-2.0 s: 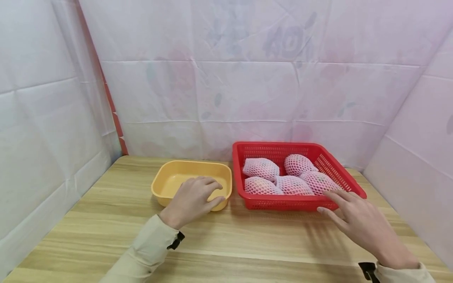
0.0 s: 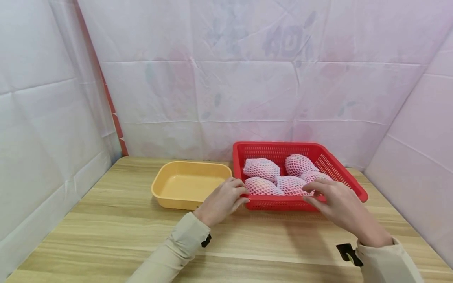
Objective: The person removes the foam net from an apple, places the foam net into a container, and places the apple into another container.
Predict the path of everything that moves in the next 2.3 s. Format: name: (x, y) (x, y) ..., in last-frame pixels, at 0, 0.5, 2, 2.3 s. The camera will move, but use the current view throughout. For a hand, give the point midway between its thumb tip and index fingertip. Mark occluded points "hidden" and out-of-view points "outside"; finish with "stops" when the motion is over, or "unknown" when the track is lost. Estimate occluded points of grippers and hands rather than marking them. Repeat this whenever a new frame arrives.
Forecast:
right hand: (312, 199) (302, 189) (279, 180) (275, 180)

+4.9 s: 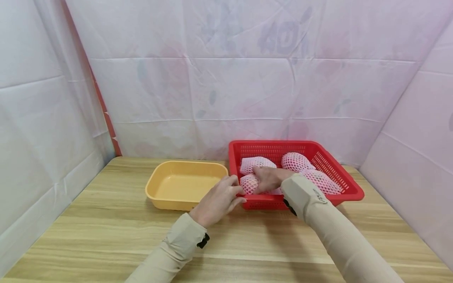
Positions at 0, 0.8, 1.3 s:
right hand: (260, 189) (262, 181) (263, 179)

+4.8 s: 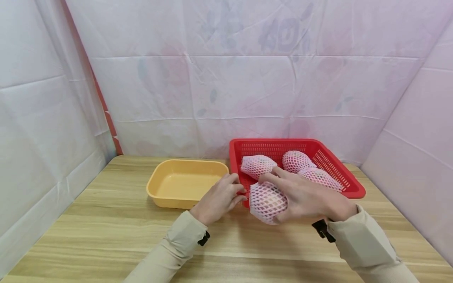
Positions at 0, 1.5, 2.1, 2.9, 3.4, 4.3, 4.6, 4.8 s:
red apple: (268, 202) (265, 237) (263, 240) (266, 244) (266, 243) (269, 249) stops
white foam net: (268, 202) (264, 237) (262, 240) (264, 244) (265, 243) (272, 249) stops
left hand: (253, 200) (254, 199) (254, 199) (254, 199) (254, 199) (264, 224) (267, 232) (269, 239)
right hand: (273, 206) (270, 240) (269, 244) (269, 249) (270, 246) (281, 247) (290, 245) (294, 245)

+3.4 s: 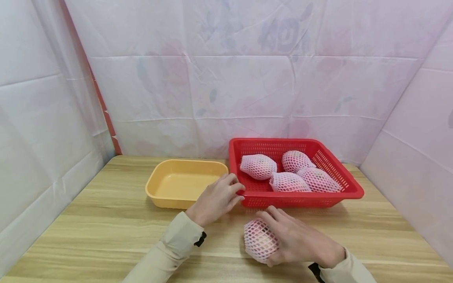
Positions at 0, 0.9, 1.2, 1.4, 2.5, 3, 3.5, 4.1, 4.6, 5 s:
red apple: (263, 241) (265, 247) stops
white foam net: (261, 241) (267, 247) (267, 247) (267, 247) (272, 247) (274, 248) (272, 249) (270, 248) (267, 250) (265, 247)
left hand: (252, 197) (261, 222) (263, 230) (265, 237) (278, 252) (281, 256) (278, 254) (270, 252) (262, 246) (257, 252)
right hand: (266, 244) (277, 245) (286, 243) (290, 243) (300, 247) stops

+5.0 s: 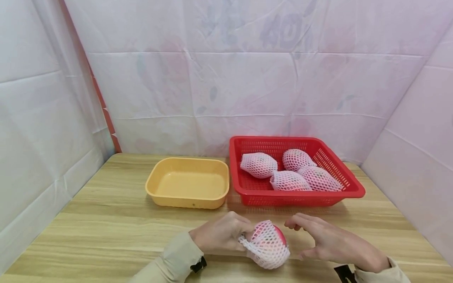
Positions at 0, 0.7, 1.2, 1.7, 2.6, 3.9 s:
red apple: (268, 246) (270, 247) (270, 248) (271, 248) (274, 249) (278, 246)
left hand: (257, 251) (277, 263) (280, 254) (273, 243) (258, 243) (263, 244)
right hand: (300, 249) (299, 247) (301, 246) (302, 246) (293, 249) (286, 250)

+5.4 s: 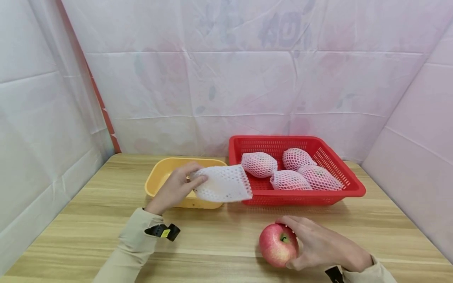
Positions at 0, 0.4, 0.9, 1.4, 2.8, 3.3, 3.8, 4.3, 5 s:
red apple: (278, 245) (279, 245) (279, 246) (279, 247) (278, 246) (278, 245) (277, 245) (276, 244) (279, 225)
white foam net: (222, 184) (208, 174) (200, 174) (193, 180) (182, 184) stops
left hand: (214, 179) (200, 166) (193, 168) (188, 171) (203, 175) (232, 188) (246, 194) stops
right hand: (289, 249) (289, 249) (290, 249) (289, 250) (289, 249) (289, 248) (288, 249) (287, 246) (290, 227)

